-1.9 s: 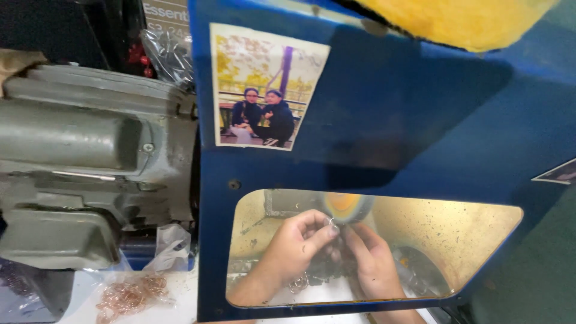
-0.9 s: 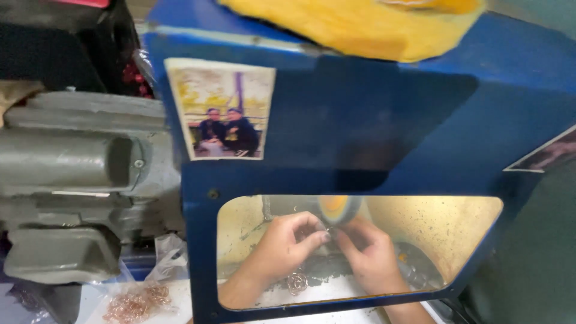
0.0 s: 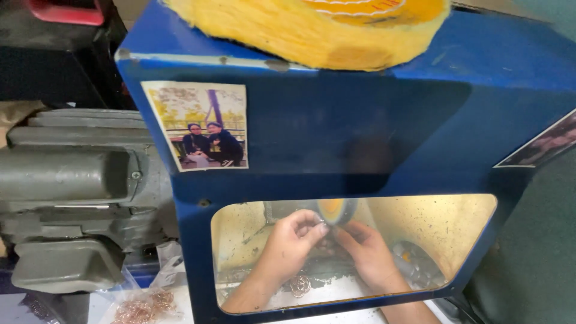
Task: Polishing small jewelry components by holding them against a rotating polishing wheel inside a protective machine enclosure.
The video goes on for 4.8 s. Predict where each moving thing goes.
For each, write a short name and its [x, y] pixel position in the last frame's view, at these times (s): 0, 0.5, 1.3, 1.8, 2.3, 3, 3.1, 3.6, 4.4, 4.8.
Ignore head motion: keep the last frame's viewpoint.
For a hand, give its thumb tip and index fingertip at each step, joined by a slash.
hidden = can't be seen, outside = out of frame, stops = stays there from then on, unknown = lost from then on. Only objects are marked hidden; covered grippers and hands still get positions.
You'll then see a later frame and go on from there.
small metal ring: [323, 223] [326, 228] [323, 220] [325, 227] [334, 237] [329, 231] [330, 231] [332, 231] [332, 231] [335, 248]
left hand: [328, 226]/[329, 229] [325, 229]/[323, 234] [325, 228]/[325, 234] [324, 226]/[326, 236] [329, 236]/[331, 240] [327, 232]/[330, 245] [327, 231]/[328, 244] [330, 231]/[329, 245] [331, 232]/[330, 246] [331, 244]/[333, 245]
right hand: [334, 229]/[327, 230] [333, 231]/[322, 227] [330, 230]/[323, 223] [336, 231]/[327, 230] [334, 244]/[333, 247] [333, 231]/[330, 238] [333, 231]/[332, 240] [337, 233]/[331, 238] [336, 234]/[331, 240] [337, 255]/[338, 253]

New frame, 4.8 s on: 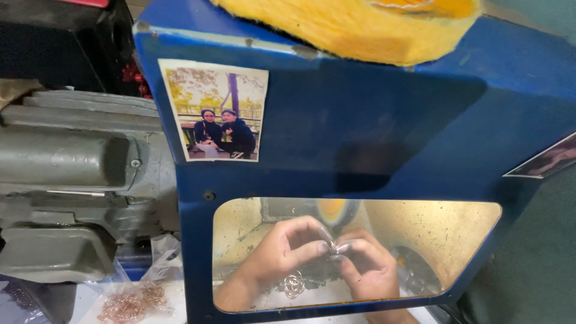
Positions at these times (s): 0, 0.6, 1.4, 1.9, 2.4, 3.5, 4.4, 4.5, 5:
small metal ring: [333, 248] [323, 226] [323, 230] [326, 227] [336, 240] [325, 234] [325, 231] [326, 228] [323, 219]
left hand: [330, 245]/[331, 245] [323, 225]/[328, 226] [320, 227]/[324, 237] [321, 223]/[328, 225] [332, 238]/[332, 238] [321, 236]/[324, 239] [318, 230]/[319, 233] [322, 226]/[324, 230] [323, 223]/[327, 223]
right hand: [335, 256]/[335, 254] [333, 230]/[322, 230] [327, 237]/[320, 233] [331, 232]/[324, 229] [340, 248]/[340, 241] [329, 242]/[331, 231] [328, 237]/[330, 229] [327, 233]/[321, 233] [330, 226]/[322, 224]

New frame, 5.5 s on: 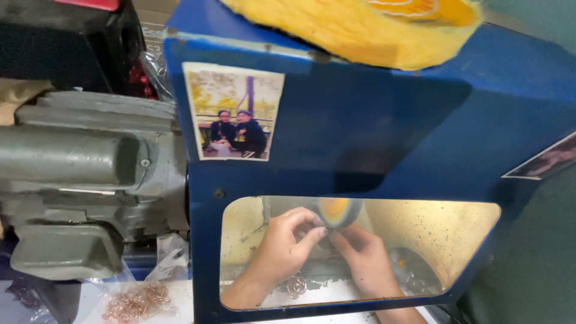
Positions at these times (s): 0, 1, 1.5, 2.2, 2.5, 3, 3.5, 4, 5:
left hand: [324, 228]/[324, 231] [323, 226]/[322, 232] [324, 227]/[328, 231] [323, 227]/[323, 231] [320, 231]/[320, 236] [326, 225]/[331, 235] [327, 225]/[334, 237] [325, 234]/[330, 231] [321, 232]/[324, 234]
right hand: [331, 234]/[325, 236] [333, 229]/[325, 230] [335, 229]/[329, 235] [328, 231]/[322, 228] [326, 236]/[321, 230] [330, 239]/[329, 233] [337, 235]/[333, 232] [338, 244]/[335, 234] [336, 236]/[335, 229]

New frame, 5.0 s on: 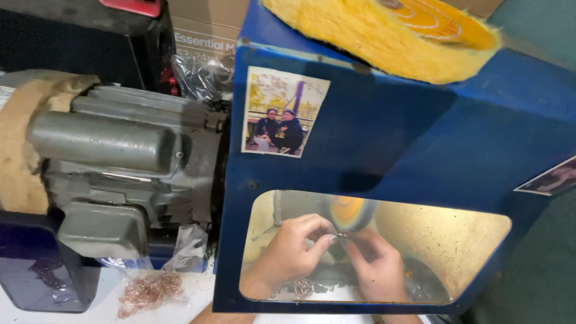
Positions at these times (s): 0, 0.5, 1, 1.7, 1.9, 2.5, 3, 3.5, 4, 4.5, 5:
small metal ring: [341, 235] [339, 237] [321, 226] [331, 240] [335, 245] hidden hidden [309, 219] [308, 217] [313, 219] [335, 240]
green polishing compound bar: hidden hidden [332, 245] [332, 245] [330, 246] [328, 246] [336, 242] [342, 249] [342, 246] [348, 250] hidden
left hand: [332, 236]/[334, 238] [333, 238]/[334, 236] [322, 227]/[319, 231] [325, 227]/[320, 231] [332, 245]/[330, 241] [322, 220]/[314, 223] [313, 216]/[311, 212] [307, 211]/[303, 213] [309, 216]/[303, 217] [313, 221]/[312, 217] [335, 247]/[330, 249]
right hand: [344, 242]/[343, 236] [346, 242]/[341, 238] [327, 274]/[319, 270] [316, 312]/[319, 292] [334, 246]/[340, 236] [331, 248]/[333, 221] [352, 252]/[342, 227] [337, 253]/[333, 230] [330, 244]/[322, 232] [334, 252]/[336, 229] [340, 243]/[336, 238]

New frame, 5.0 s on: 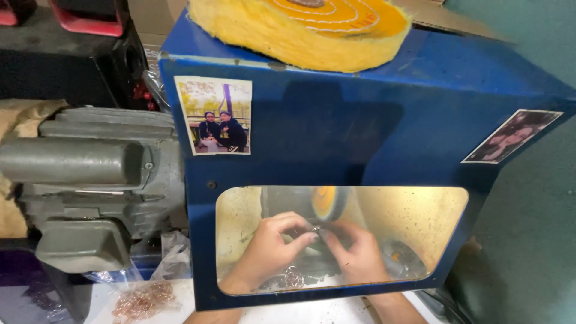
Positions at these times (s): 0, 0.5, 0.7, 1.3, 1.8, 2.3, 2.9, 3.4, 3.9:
left hand: [316, 235]/[312, 238] [317, 222]/[319, 233] [317, 221]/[321, 229] [320, 226]/[323, 238] [317, 221]/[322, 230] [317, 221]/[323, 227] [317, 235]/[313, 238] [317, 225]/[318, 230] [318, 231]/[317, 239]
right hand: [323, 232]/[320, 228] [324, 225]/[316, 229] [324, 225]/[317, 230] [325, 235]/[312, 238] [326, 230]/[320, 237] [327, 231]/[322, 228] [328, 242]/[325, 235] [324, 228]/[316, 224] [330, 234]/[322, 230]

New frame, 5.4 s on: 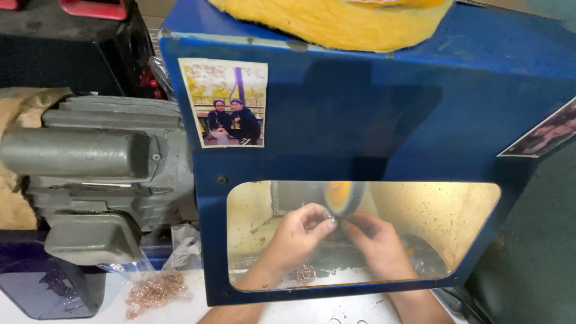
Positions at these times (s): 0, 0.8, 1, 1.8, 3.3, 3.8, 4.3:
left hand: [334, 222]/[334, 224] [338, 219]/[338, 222] [335, 224]/[332, 226] [333, 227]/[327, 233] [336, 226]/[333, 231] [330, 230]/[330, 239] [334, 219]/[337, 226]
right hand: [341, 225]/[335, 219] [345, 220]/[338, 219] [345, 226]/[341, 218] [341, 227]/[341, 230] [344, 227]/[340, 224] [339, 234]/[339, 229] [344, 222]/[336, 228]

